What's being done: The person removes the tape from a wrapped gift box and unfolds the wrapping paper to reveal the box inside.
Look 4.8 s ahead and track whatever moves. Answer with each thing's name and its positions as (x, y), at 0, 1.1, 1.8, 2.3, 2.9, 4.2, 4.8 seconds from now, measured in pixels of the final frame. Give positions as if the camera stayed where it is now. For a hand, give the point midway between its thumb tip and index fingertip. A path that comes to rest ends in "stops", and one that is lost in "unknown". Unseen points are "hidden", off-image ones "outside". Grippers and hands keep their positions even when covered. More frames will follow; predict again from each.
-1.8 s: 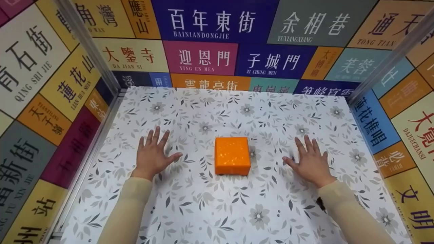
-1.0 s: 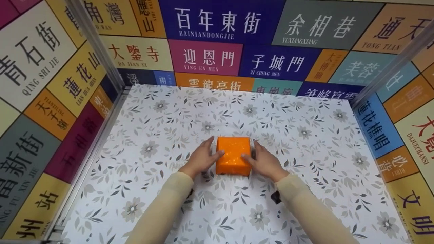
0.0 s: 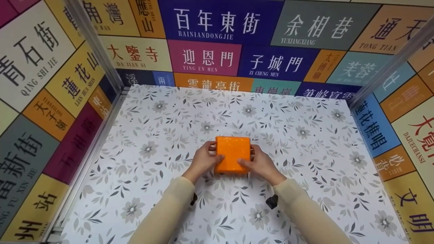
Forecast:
left hand: (224, 146) (223, 141) (224, 155) (226, 154) (231, 156) stops
right hand: (247, 150) (256, 140) (258, 154) (261, 154) (245, 158) (240, 159) (242, 160)

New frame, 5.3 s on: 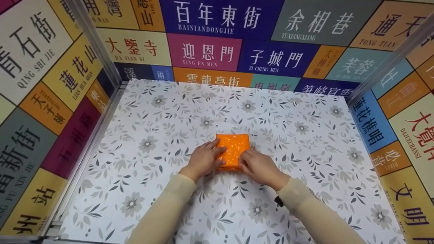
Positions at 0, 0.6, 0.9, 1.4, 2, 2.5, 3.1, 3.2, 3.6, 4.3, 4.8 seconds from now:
right hand: (244, 161) (245, 170) (247, 170) (250, 164) (245, 157) (246, 157) (245, 157) (246, 156) (248, 152) (249, 147) (250, 147)

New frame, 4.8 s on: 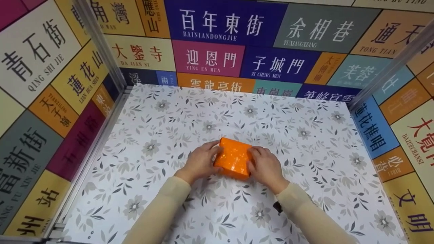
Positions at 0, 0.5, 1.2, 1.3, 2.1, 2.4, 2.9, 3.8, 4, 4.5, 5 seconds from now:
right hand: (252, 152) (250, 157) (248, 156) (246, 156) (240, 154) (241, 154) (241, 155) (246, 164) (247, 169) (253, 178) (253, 178)

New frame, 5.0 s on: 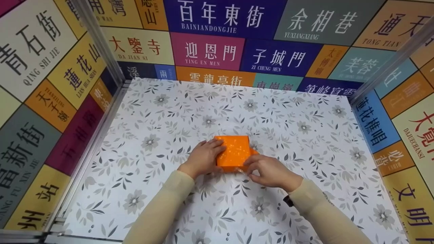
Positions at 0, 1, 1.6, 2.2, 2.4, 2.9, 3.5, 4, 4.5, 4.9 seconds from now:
right hand: (253, 172) (255, 161) (244, 155) (252, 151) (252, 148) (249, 145) (238, 154) (240, 159) (241, 156) (234, 156)

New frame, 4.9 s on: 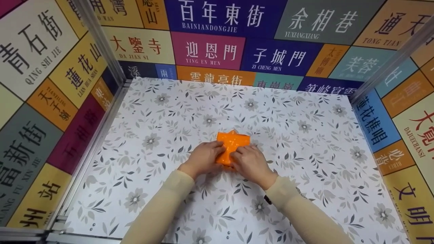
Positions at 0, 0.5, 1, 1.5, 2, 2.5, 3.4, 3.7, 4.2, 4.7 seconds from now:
right hand: (235, 155) (236, 155) (236, 156) (235, 158) (238, 158) (241, 163) (246, 167) (250, 161) (253, 153) (256, 152)

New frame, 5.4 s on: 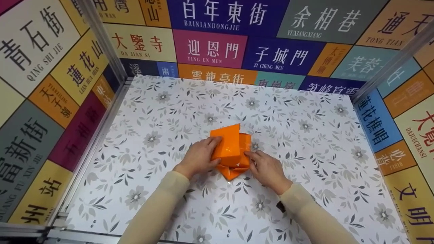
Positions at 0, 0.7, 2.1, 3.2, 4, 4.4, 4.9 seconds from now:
orange wrapping paper: (230, 150) (229, 149) (213, 148) (211, 153) stops
left hand: (226, 145) (221, 136) (180, 135) (189, 154) unknown
right hand: (252, 154) (249, 155) (248, 154) (241, 153) stops

